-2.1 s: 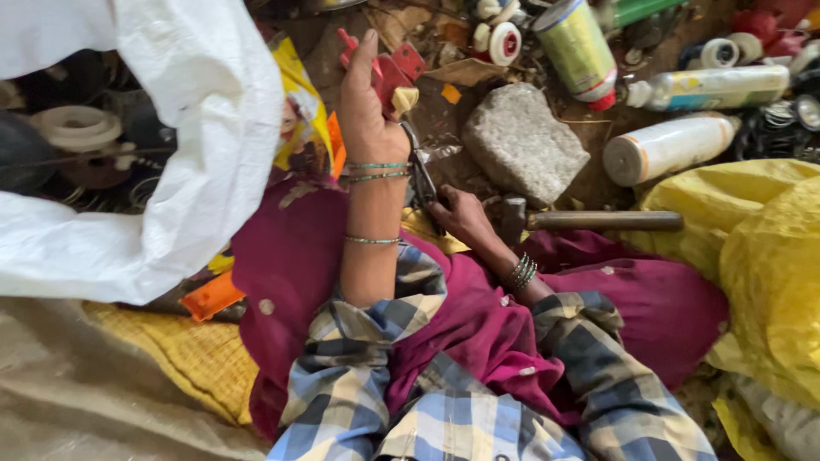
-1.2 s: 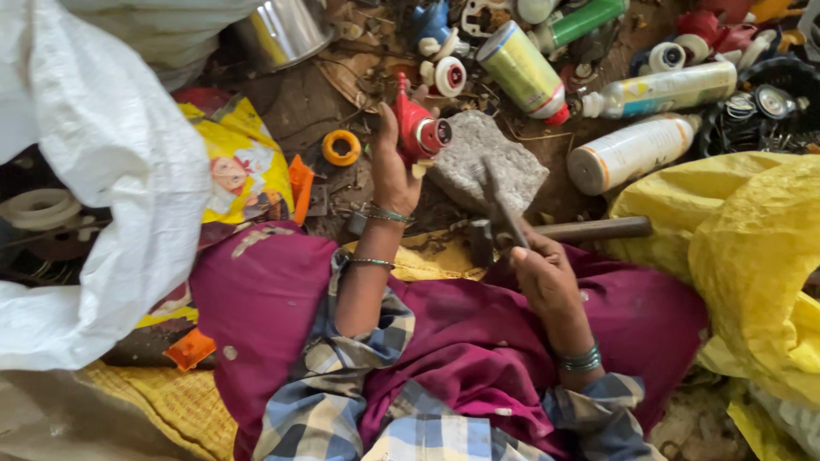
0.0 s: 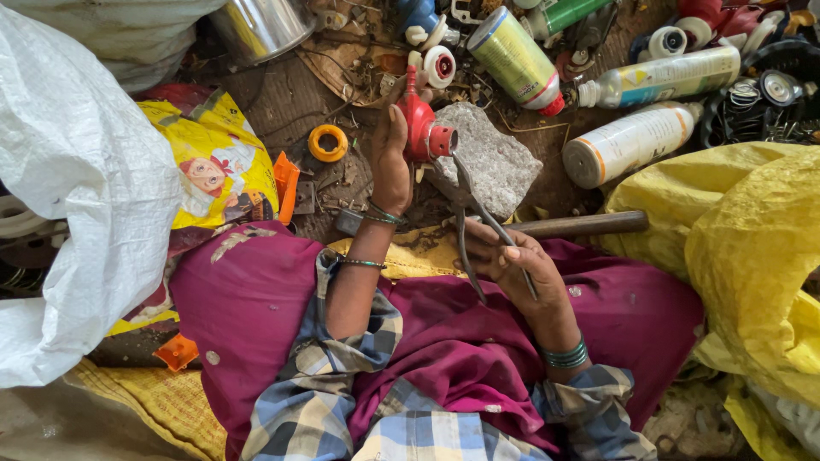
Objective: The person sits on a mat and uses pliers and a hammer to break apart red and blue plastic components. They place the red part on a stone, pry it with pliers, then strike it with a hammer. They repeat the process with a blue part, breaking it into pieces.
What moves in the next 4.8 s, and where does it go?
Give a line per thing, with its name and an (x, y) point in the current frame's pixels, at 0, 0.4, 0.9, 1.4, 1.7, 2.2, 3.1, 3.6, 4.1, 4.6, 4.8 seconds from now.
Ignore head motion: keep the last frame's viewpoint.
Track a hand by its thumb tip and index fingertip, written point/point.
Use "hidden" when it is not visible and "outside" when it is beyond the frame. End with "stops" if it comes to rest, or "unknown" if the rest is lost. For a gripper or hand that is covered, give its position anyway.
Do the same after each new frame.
red gas regulator: (424, 133) (427, 135) (426, 129) (419, 131) (426, 131) (431, 138) (431, 149) (423, 135) (424, 136) (426, 135) (421, 130)
metal pliers: (466, 205) (466, 203) (466, 199) (462, 194) (470, 198) (473, 199) (506, 195) (461, 201) stops
left hand: (392, 109)/(403, 77) (395, 111)/(409, 80) (391, 109)/(400, 77) (386, 110)/(405, 87) (397, 112)/(406, 89) (409, 113)/(418, 88) (401, 123)/(412, 110) (388, 114)/(405, 92) (390, 114)/(401, 82) (397, 118)/(403, 84) (389, 116)/(394, 85)
right hand: (511, 248)/(478, 234) (509, 251)/(470, 227) (494, 247)/(474, 218) (485, 253)/(468, 217) (495, 252)/(482, 219) (508, 239)/(489, 225) (533, 247)/(520, 243) (509, 252)/(493, 254) (517, 251)/(497, 253) (509, 252)/(495, 252) (494, 244)/(479, 240)

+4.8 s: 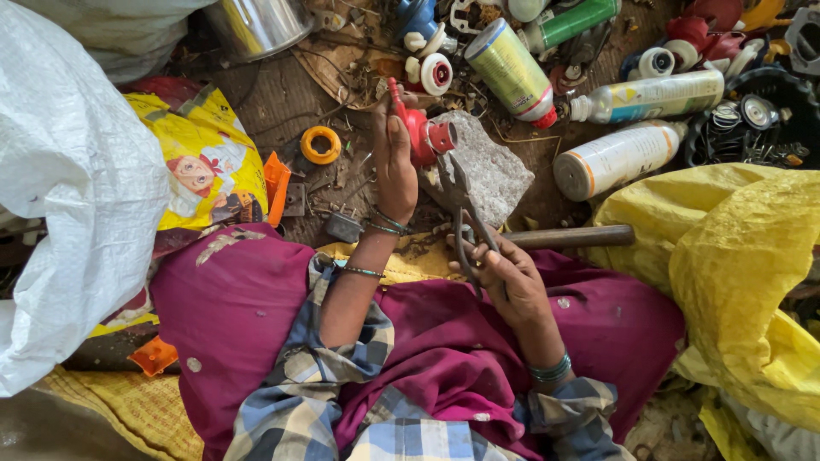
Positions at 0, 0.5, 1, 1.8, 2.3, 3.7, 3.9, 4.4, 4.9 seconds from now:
red gas regulator: (424, 136) (432, 140) (435, 140) (425, 140) (435, 144) (417, 142) (420, 146) (467, 161) (485, 176)
metal pliers: (461, 202) (466, 203) (466, 202) (465, 201) (467, 205) (484, 200) (558, 201) (540, 223) (540, 223)
left hand: (394, 120)/(398, 89) (418, 120)/(412, 89) (425, 126)/(414, 91) (406, 128)/(403, 102) (425, 135)/(409, 100) (376, 112)/(406, 92) (399, 106)/(406, 83) (487, 172)/(494, 141) (486, 200)/(497, 138)
right hand: (493, 253)/(478, 248) (497, 248)/(476, 230) (504, 244)/(493, 260) (495, 250)/(473, 237) (506, 246)/(495, 261) (516, 247)/(497, 225) (558, 225)/(553, 218) (617, 230)/(611, 218) (739, 246)/(690, 200)

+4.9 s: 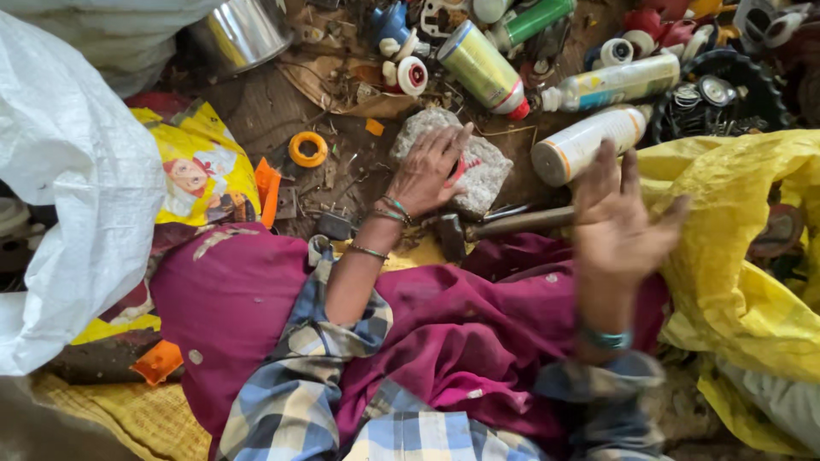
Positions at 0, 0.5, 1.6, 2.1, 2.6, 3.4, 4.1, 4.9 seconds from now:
red gas regulator: (459, 166) (449, 179) (557, 146) (526, 160) (486, 157) (490, 144) (470, 156) (500, 129)
left hand: (462, 189)/(466, 130) (455, 205)/(464, 128) (421, 150)/(412, 117) (420, 155)/(412, 128) (422, 156)/(414, 135) (453, 161)/(447, 132) (465, 164)/(460, 119) (449, 138)/(437, 102)
right hand: (685, 201)/(641, 167) (507, 179)/(538, 127) (488, 155)/(507, 119) (511, 148)/(538, 124) (479, 169)/(487, 121) (518, 131)/(493, 127) (498, 141)/(468, 145) (519, 132)/(514, 108)

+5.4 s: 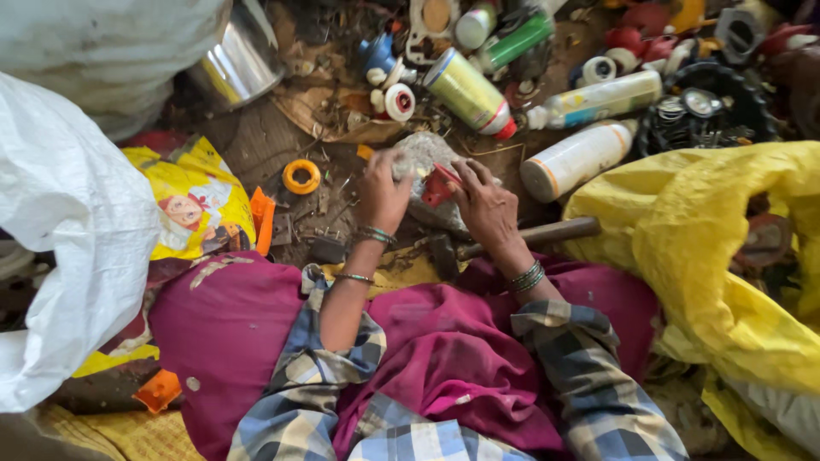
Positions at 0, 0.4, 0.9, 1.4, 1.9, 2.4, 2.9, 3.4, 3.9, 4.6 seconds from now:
left hand: (411, 170)/(402, 154) (423, 197)/(426, 177) (440, 243)/(448, 232) (397, 271)/(403, 258) (405, 273)/(408, 259) (411, 276)/(412, 258) (351, 166)/(348, 141) (314, 116)/(312, 86) (299, 90)/(299, 67) (454, 171)/(457, 170)
right hand: (452, 186)/(455, 163) (457, 201)/(465, 170) (465, 206)/(481, 170) (487, 189)/(499, 165) (528, 172)/(506, 168) (481, 198)/(480, 190) (547, 170)/(594, 143) (490, 151)/(502, 128) (470, 167)/(474, 141) (496, 182)/(483, 162)

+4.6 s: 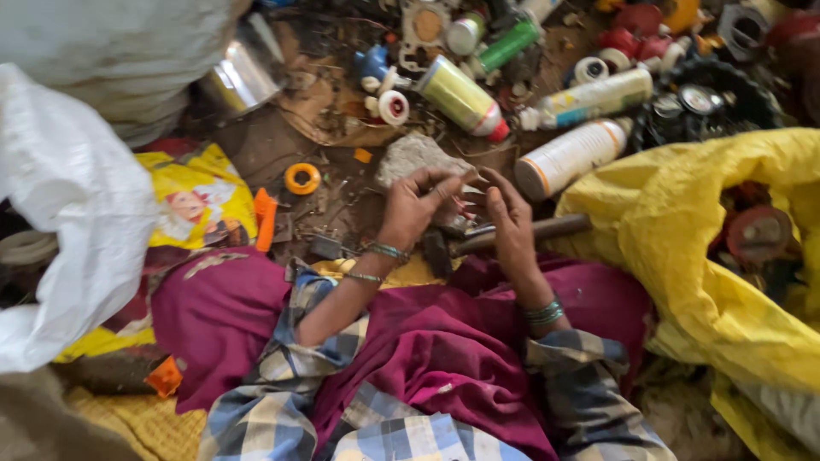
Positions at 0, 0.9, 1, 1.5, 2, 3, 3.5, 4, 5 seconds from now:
red gas regulator: (451, 205) (438, 187) (435, 168) (451, 176) (437, 189) (408, 178) (412, 179) (419, 182) (424, 185)
thin metal rod: (466, 175) (513, 178) (507, 177) (480, 190) (476, 188) (465, 189) (440, 213) stops
left hand: (453, 182)/(457, 180) (446, 184)/(431, 178) (429, 165)/(430, 164) (451, 185)/(452, 172) (434, 183)/(445, 184) (380, 153)/(402, 141) (383, 149)/(406, 143) (404, 152)/(416, 154) (410, 160)/(411, 163)
right hand: (492, 191)/(481, 172) (503, 193)/(500, 192) (495, 191)/(493, 194) (474, 196)/(469, 192) (459, 205)/(461, 198) (465, 212)/(467, 179) (446, 223)/(443, 204) (449, 229)/(452, 212) (448, 225)/(454, 223)

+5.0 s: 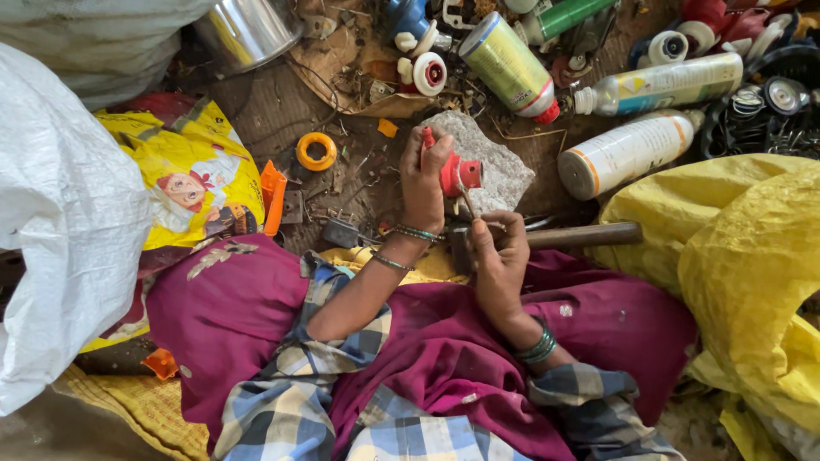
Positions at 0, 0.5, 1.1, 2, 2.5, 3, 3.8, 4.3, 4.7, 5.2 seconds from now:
red gas regulator: (455, 172) (449, 170) (464, 186) (454, 175) (447, 169) (453, 174) (444, 169) (445, 166) (435, 159) (438, 161)
left hand: (443, 141)/(442, 144) (445, 132)/(451, 128) (465, 156)/(469, 153) (443, 146)/(442, 140) (434, 137)/(435, 133) (442, 127)/(449, 131) (430, 132)/(425, 128) (423, 135)/(428, 140) (407, 123)/(412, 136) (416, 126)/(424, 133)
right hand: (481, 224)/(487, 221) (468, 224)/(468, 218) (494, 237)/(483, 226) (480, 239)/(460, 232) (473, 225)/(453, 225) (471, 225)/(469, 216) (470, 225)/(456, 223) (468, 234)/(450, 232) (465, 227)/(447, 225) (470, 227)/(456, 228)

